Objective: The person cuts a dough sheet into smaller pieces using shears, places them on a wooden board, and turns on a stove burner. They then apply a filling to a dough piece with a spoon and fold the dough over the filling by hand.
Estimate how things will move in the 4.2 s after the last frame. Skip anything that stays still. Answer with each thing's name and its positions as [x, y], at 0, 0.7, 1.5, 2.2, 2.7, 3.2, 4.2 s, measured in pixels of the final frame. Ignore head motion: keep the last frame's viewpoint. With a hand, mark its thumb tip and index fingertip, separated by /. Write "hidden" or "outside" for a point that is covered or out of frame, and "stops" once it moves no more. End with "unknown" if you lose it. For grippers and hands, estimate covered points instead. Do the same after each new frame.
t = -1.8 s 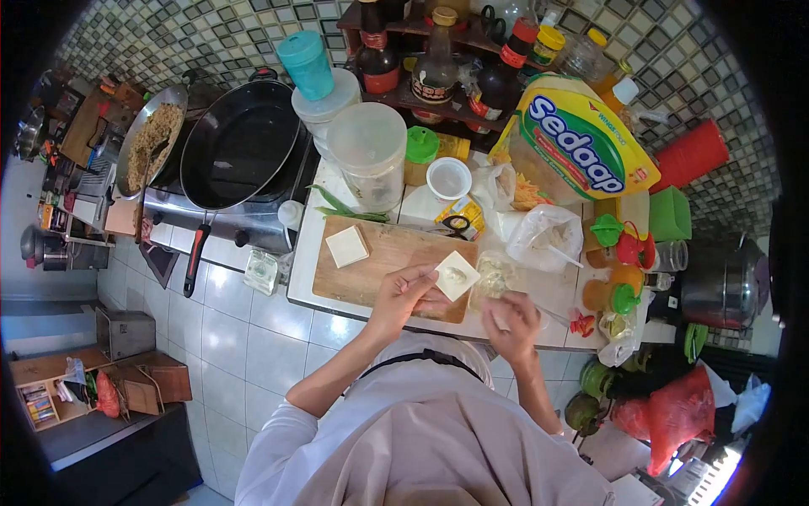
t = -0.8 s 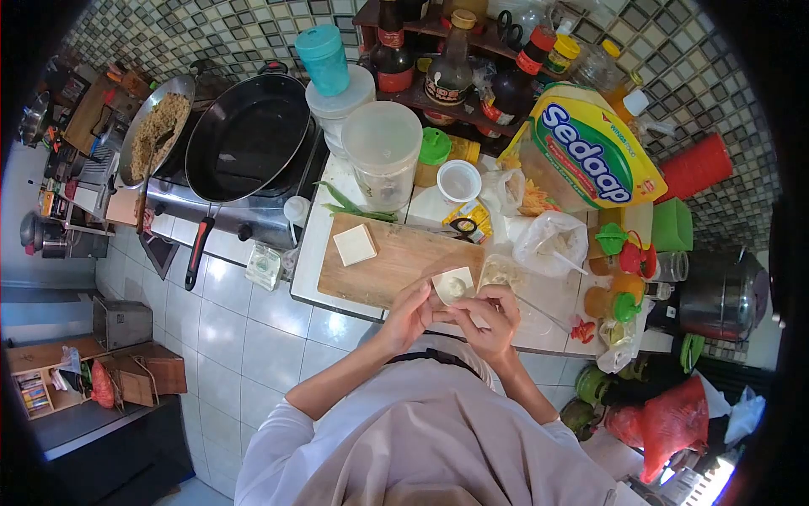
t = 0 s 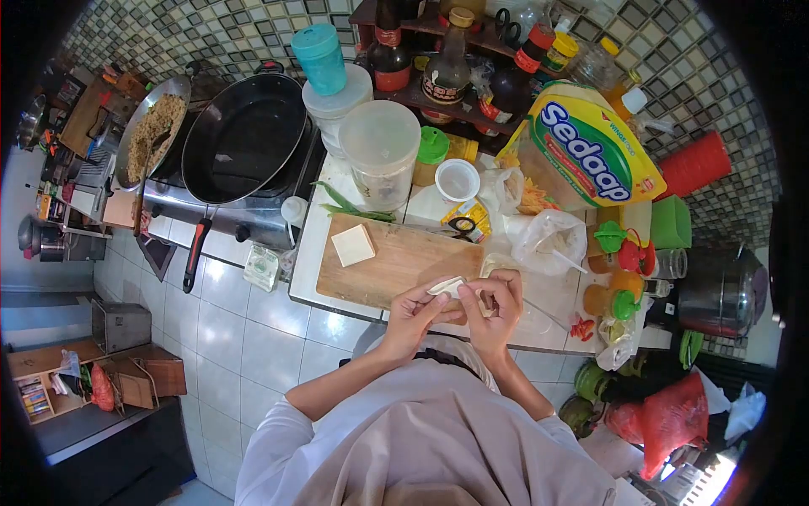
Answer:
left hand: [442, 296]/[453, 278] [444, 290]/[456, 279] [452, 296]/[461, 301] [464, 313]/[472, 315] [464, 316]/[472, 324] [453, 297]/[459, 302] [432, 278]/[448, 282]

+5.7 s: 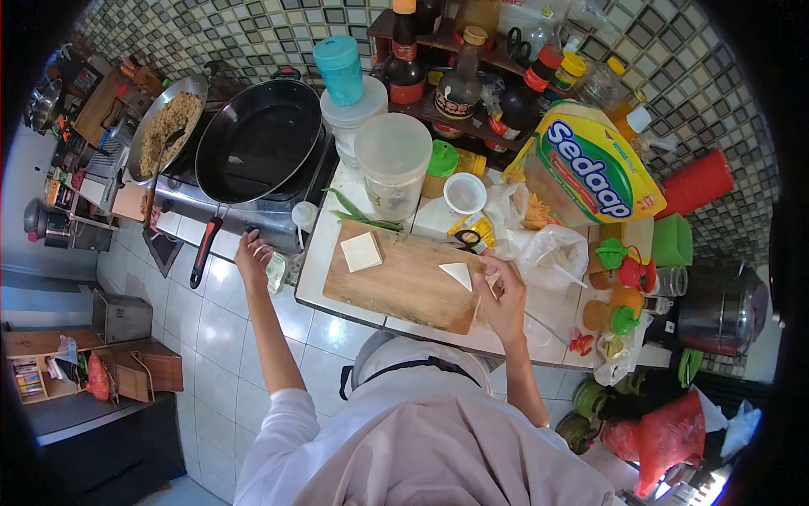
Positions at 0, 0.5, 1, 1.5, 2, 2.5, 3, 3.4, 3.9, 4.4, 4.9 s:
square dough wrapper: [360, 252] [360, 252] [360, 252] [360, 252] [360, 252] [360, 252] [365, 252] [364, 249] [410, 266] [439, 265] [422, 267]
left hand: [245, 235]/[257, 232] [243, 231]/[252, 233] [242, 232]/[254, 236] [244, 232]/[255, 237] [261, 230]/[263, 229] [362, 258]/[351, 229] [366, 262]/[354, 243] [359, 255]/[352, 248] [404, 264]/[403, 259] [434, 261]/[432, 257] [417, 261]/[415, 256]
right hand: [480, 277]/[485, 261] [492, 278]/[500, 261] [491, 278]/[498, 259] [492, 281]/[499, 262] [494, 281]/[503, 263] [501, 296]/[510, 278] [517, 321]/[525, 304] [546, 325]/[558, 311] [554, 340]/[565, 320] [546, 310]/[542, 308] [556, 320]/[551, 319]

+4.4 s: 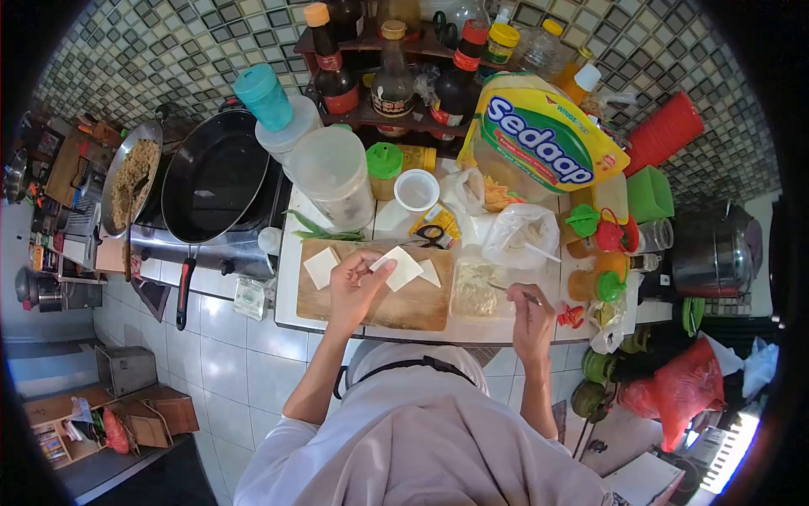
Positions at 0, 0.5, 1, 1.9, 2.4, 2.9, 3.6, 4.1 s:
square dough wrapper: [398, 268] [382, 273] [384, 274] [391, 276] [412, 278] [438, 276] [433, 274] [438, 277]
long metal spoon: [520, 295] [526, 291] [518, 295] [522, 293] [532, 294] [503, 309] [498, 320] [500, 319]
left hand: [390, 266]/[388, 262] [374, 269]/[372, 264] [378, 271]/[378, 267] [382, 272]/[385, 263] [401, 280]/[408, 267] [420, 283]/[435, 269] stops
right hand: [517, 294]/[513, 292] [533, 301]/[527, 301] [539, 295]/[522, 304] [557, 286]/[544, 291] [572, 290]/[558, 295] [534, 347]/[520, 328] [504, 374]/[499, 346] [499, 369]/[497, 341]

